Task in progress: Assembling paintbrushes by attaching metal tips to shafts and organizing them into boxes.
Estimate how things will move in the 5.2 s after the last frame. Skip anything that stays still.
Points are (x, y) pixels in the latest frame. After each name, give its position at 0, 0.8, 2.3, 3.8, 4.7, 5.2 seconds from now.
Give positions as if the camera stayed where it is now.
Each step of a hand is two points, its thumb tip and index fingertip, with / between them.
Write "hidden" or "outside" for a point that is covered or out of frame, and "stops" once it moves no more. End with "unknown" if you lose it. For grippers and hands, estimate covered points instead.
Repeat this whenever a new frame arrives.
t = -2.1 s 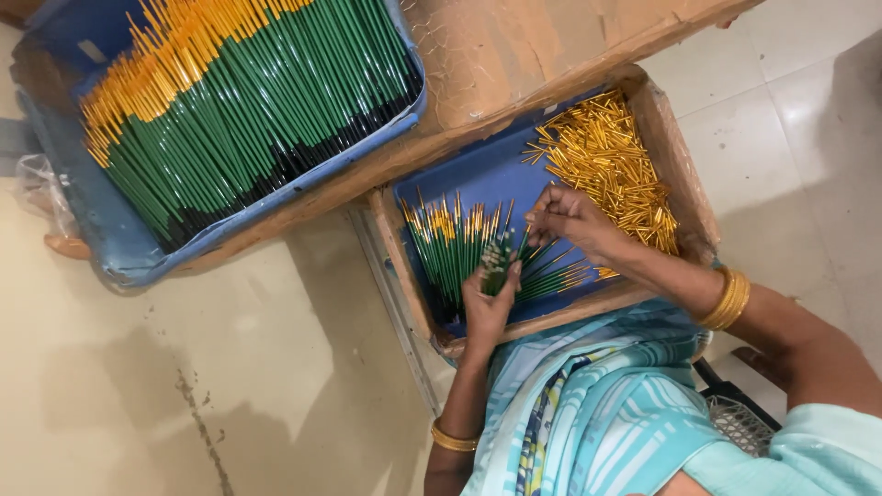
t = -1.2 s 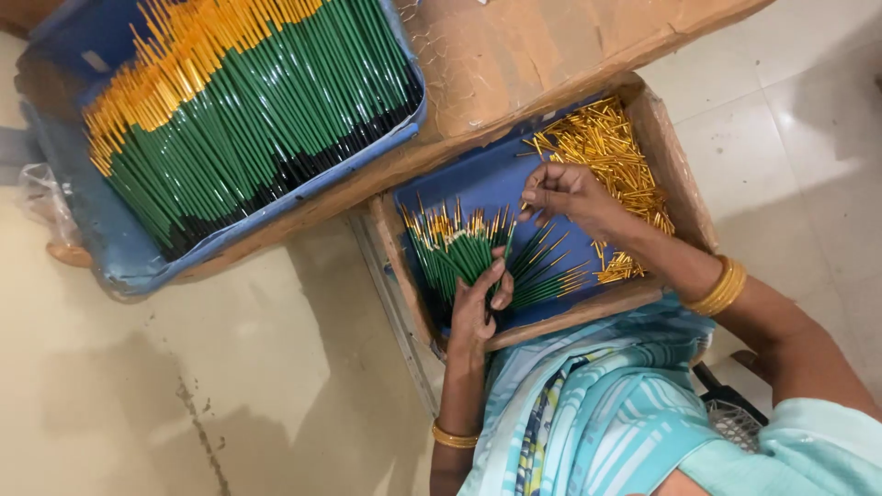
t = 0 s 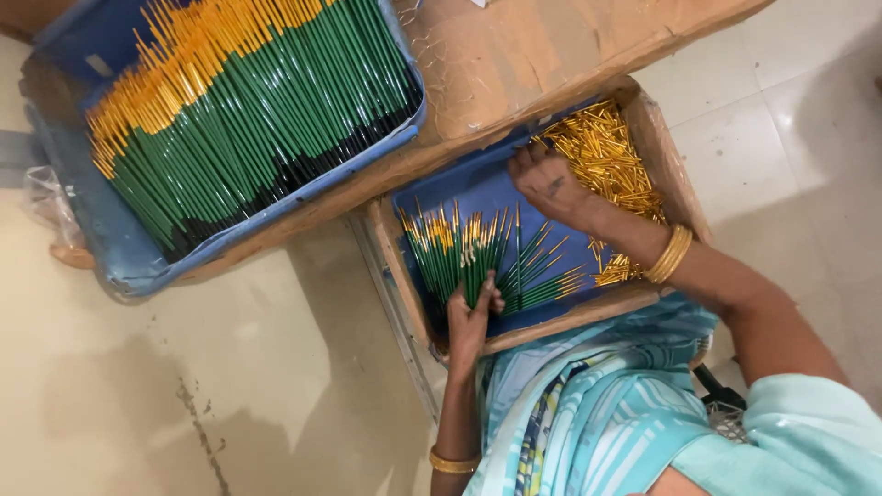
bundle of green brush shafts: (473, 274) (479, 261) (476, 256) (483, 264) (469, 268) (481, 258)
left hand: (492, 281)/(494, 272) (514, 267)/(513, 255) (504, 260)/(512, 246) (511, 269)/(516, 255) (496, 268)/(492, 249) (513, 263)/(519, 251)
right hand: (530, 178)/(526, 165) (530, 213)/(534, 216) (528, 202)/(523, 207) (538, 210)/(539, 212) (535, 169)/(539, 162) (538, 204)/(540, 208)

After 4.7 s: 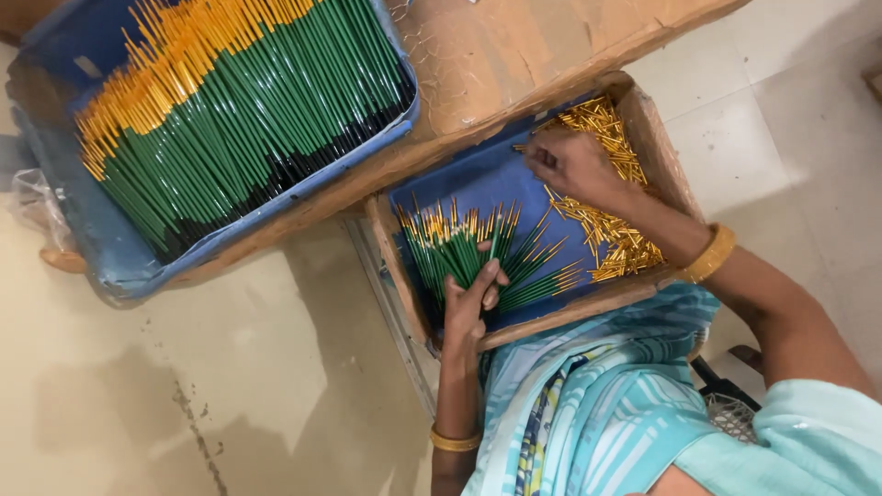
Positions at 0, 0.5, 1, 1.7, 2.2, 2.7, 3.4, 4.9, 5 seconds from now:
bundle of green brush shafts: (464, 263) (476, 252) (472, 271) (478, 252) (482, 270) (461, 257) (499, 266) (478, 255) (479, 256)
left hand: (492, 263)/(488, 244) (508, 257)/(515, 245) (490, 275)/(489, 268) (505, 260)/(511, 250) (494, 271)/(489, 265) (489, 262)/(485, 243) (504, 264)/(500, 244) (502, 261)/(506, 247) (504, 263)/(509, 250)
right hand: (530, 162)/(533, 155) (534, 198)/(535, 202) (521, 173)/(532, 154) (533, 201)/(533, 205) (519, 187)/(524, 172) (529, 155)/(538, 149) (537, 214)/(543, 214) (533, 196)/(532, 201) (536, 200)/(535, 202)

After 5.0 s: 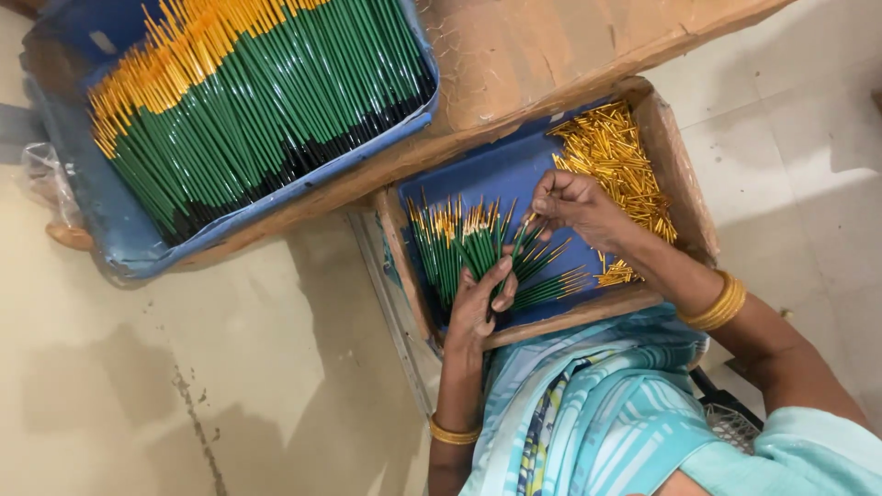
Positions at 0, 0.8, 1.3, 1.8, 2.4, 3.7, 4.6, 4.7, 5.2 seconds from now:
bundle of green brush shafts: (481, 255) (479, 270) (464, 261) (478, 251) (474, 270) (503, 266) (467, 274) (469, 271) (485, 251)
left hand: (506, 263)/(511, 251) (499, 275)/(501, 266) (481, 263)/(484, 255) (504, 261)/(510, 246) (486, 265)/(482, 254) (517, 273)/(516, 260) (489, 274)/(484, 257) (491, 275)/(484, 258) (509, 259)/(511, 244)
right hand: (540, 201)/(539, 203) (562, 185)/(561, 169) (541, 164)/(544, 162) (540, 196)/(535, 199) (529, 212)/(544, 203) (530, 222)/(537, 227) (539, 161)/(547, 149) (543, 160)/(544, 141) (538, 194)/(533, 197)

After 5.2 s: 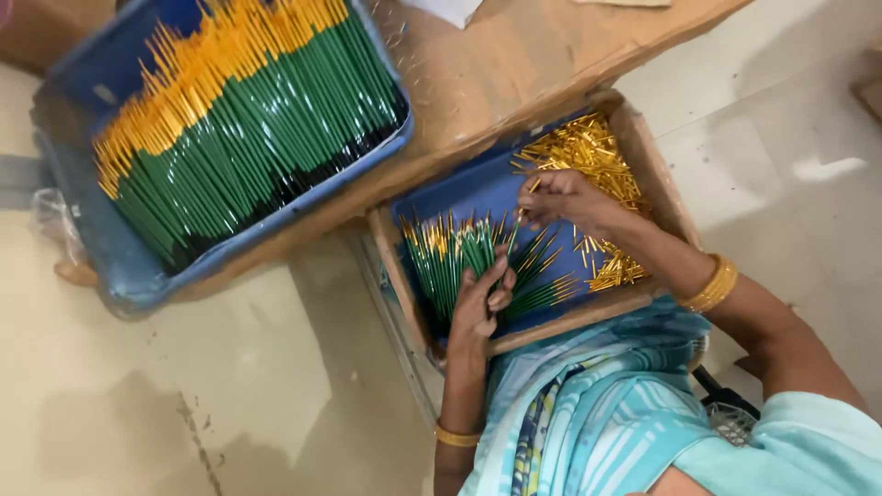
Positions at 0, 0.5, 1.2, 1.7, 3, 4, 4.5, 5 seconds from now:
bundle of green brush shafts: (478, 256) (479, 256) (462, 272) (480, 257) (466, 262) (459, 278) (468, 268) (471, 267)
left hand: (501, 263)/(504, 248) (515, 264)/(516, 254) (479, 274)/(481, 262) (502, 265)/(507, 254) (490, 270)/(492, 254) (472, 288)/(474, 278) (490, 272)/(496, 259) (502, 269)/(501, 258)
right hand: (525, 198)/(522, 202) (528, 214)/(530, 218) (542, 189)/(523, 176) (537, 208)/(532, 207) (516, 193)/(516, 194) (513, 176)/(508, 159) (512, 208)/(512, 212) (513, 223)/(517, 228)

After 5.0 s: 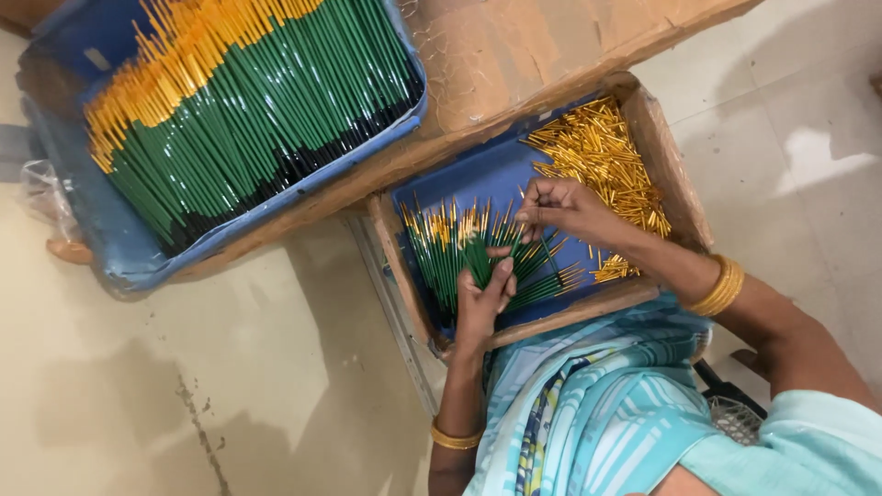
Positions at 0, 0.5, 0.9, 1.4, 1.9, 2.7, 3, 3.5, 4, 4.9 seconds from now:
bundle of green brush shafts: (478, 260) (460, 258) (474, 261) (465, 256) (487, 264) (475, 254) (483, 254) (468, 276) (480, 254) (461, 274)
left hand: (510, 263)/(510, 251) (468, 256)/(475, 242) (489, 273)/(495, 268) (490, 265)/(488, 249) (516, 264)/(517, 251) (498, 265)/(498, 244) (508, 260)/(514, 246) (481, 278)/(481, 259) (498, 262)/(501, 244) (470, 275)/(473, 263)
right hand: (524, 216)/(527, 221) (516, 268)/(512, 255) (527, 181)/(520, 168) (523, 172)/(524, 166) (528, 217)/(529, 222) (531, 181)/(528, 177) (533, 202)/(533, 204) (528, 160)/(531, 147) (527, 194)/(525, 195) (528, 167)/(542, 169)

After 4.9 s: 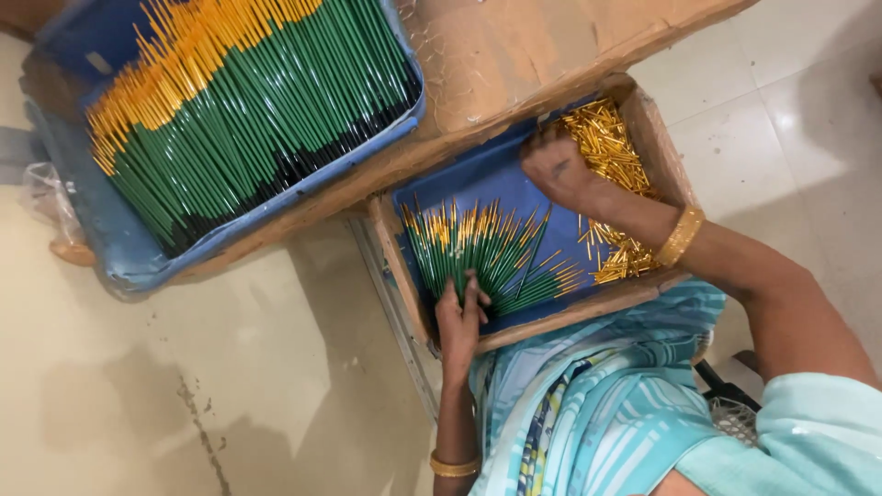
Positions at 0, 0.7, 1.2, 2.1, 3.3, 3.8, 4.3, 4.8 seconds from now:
bundle of green brush shafts: (460, 280) (504, 264) (490, 258) (469, 277) (494, 253) (492, 259) (463, 274) (496, 264)
gold metal brush tip: hidden hidden hidden hidden (532, 207) (536, 228) hidden hidden
left hand: (470, 280)/(472, 268) (504, 272)/(502, 269) (509, 265)/(515, 248) (481, 281)/(482, 273) (508, 257)/(520, 241) (518, 263)/(524, 250) (476, 275)/(479, 266) (507, 272)/(514, 257)
right hand: (526, 171)/(540, 173) (536, 155)/(540, 153) (540, 202)/(537, 206) (546, 184)/(542, 169) (543, 191)/(537, 195) (540, 211)/(538, 217) (539, 197)/(533, 184) (536, 210)/(533, 215)

